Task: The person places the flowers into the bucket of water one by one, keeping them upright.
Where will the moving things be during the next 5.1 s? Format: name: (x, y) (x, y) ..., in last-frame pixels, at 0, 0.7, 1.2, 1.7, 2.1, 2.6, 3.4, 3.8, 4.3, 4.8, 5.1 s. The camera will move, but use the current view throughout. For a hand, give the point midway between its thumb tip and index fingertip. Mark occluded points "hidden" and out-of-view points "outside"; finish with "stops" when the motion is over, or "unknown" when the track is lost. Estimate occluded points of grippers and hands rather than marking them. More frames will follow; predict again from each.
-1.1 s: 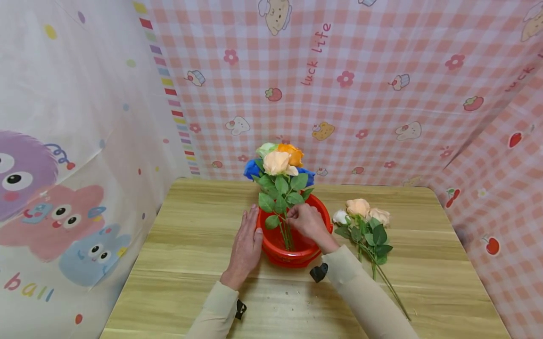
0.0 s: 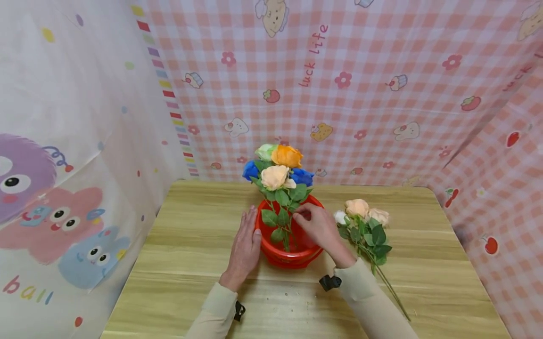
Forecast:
right hand: (292, 213) (331, 210) (357, 215) (374, 222) (385, 226) (390, 233) (387, 241) (384, 247) (378, 259) (375, 263) (373, 265)

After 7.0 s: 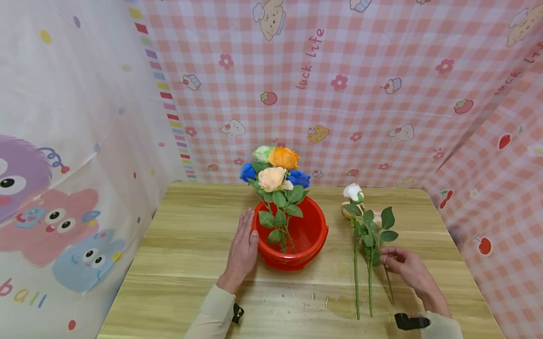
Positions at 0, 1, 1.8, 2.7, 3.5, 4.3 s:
white rose: (353, 193) (362, 171) (362, 153) (356, 131) (336, 118) (321, 122)
right hand: (374, 251) (369, 235) (359, 224) (346, 209) (329, 198) (315, 197)

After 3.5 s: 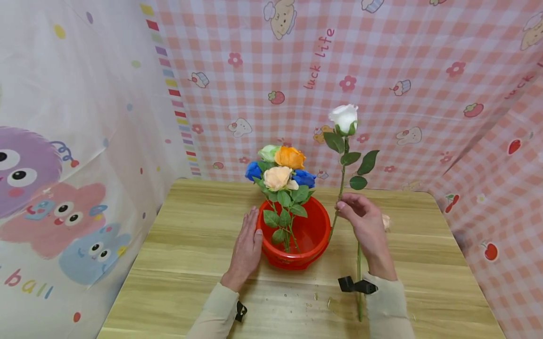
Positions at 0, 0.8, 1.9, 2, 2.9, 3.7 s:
white rose: (344, 119) (328, 123) (305, 147) (304, 147) (288, 151) (286, 155)
right hand: (335, 199) (321, 198) (303, 207) (302, 208) (296, 211) (300, 210)

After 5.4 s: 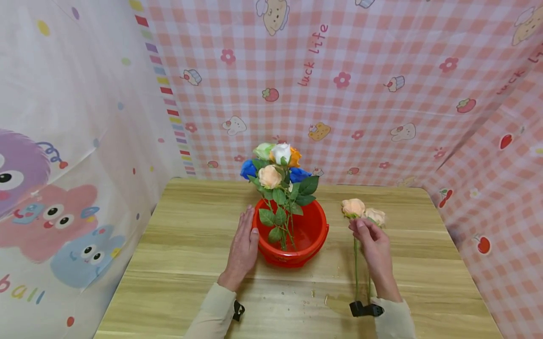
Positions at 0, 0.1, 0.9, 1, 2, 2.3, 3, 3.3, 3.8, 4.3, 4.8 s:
peach rose with thick stem: (353, 207) (353, 207) (353, 207) (353, 207) (353, 207) (353, 208) (352, 206) (354, 198) (359, 184) (366, 174) (373, 160)
right hand: (352, 218) (354, 221) (358, 235) (358, 237) (353, 248) (351, 252) (348, 249) (348, 245) (351, 240) (352, 232) (354, 225)

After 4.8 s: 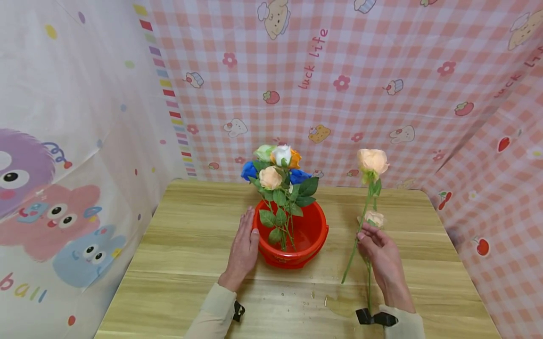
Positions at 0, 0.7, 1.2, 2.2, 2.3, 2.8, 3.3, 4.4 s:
peach rose with thick stem: (372, 162) (375, 141) (373, 125) (346, 110) (341, 112) (317, 123) (309, 136) (304, 153)
right hand: (353, 226) (351, 214) (346, 203) (321, 190) (317, 189) (304, 194) (297, 200) (291, 210)

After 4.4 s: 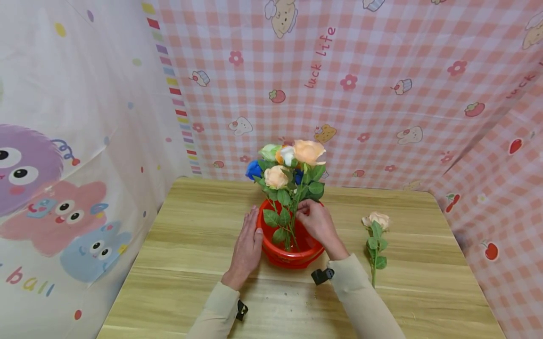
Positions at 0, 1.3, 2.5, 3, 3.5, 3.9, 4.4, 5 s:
peach rose with thick stem: (309, 153) (321, 159) stops
right hand: (295, 210) (327, 205) (377, 224) (386, 237) (389, 248) (389, 257) (378, 261) (368, 261)

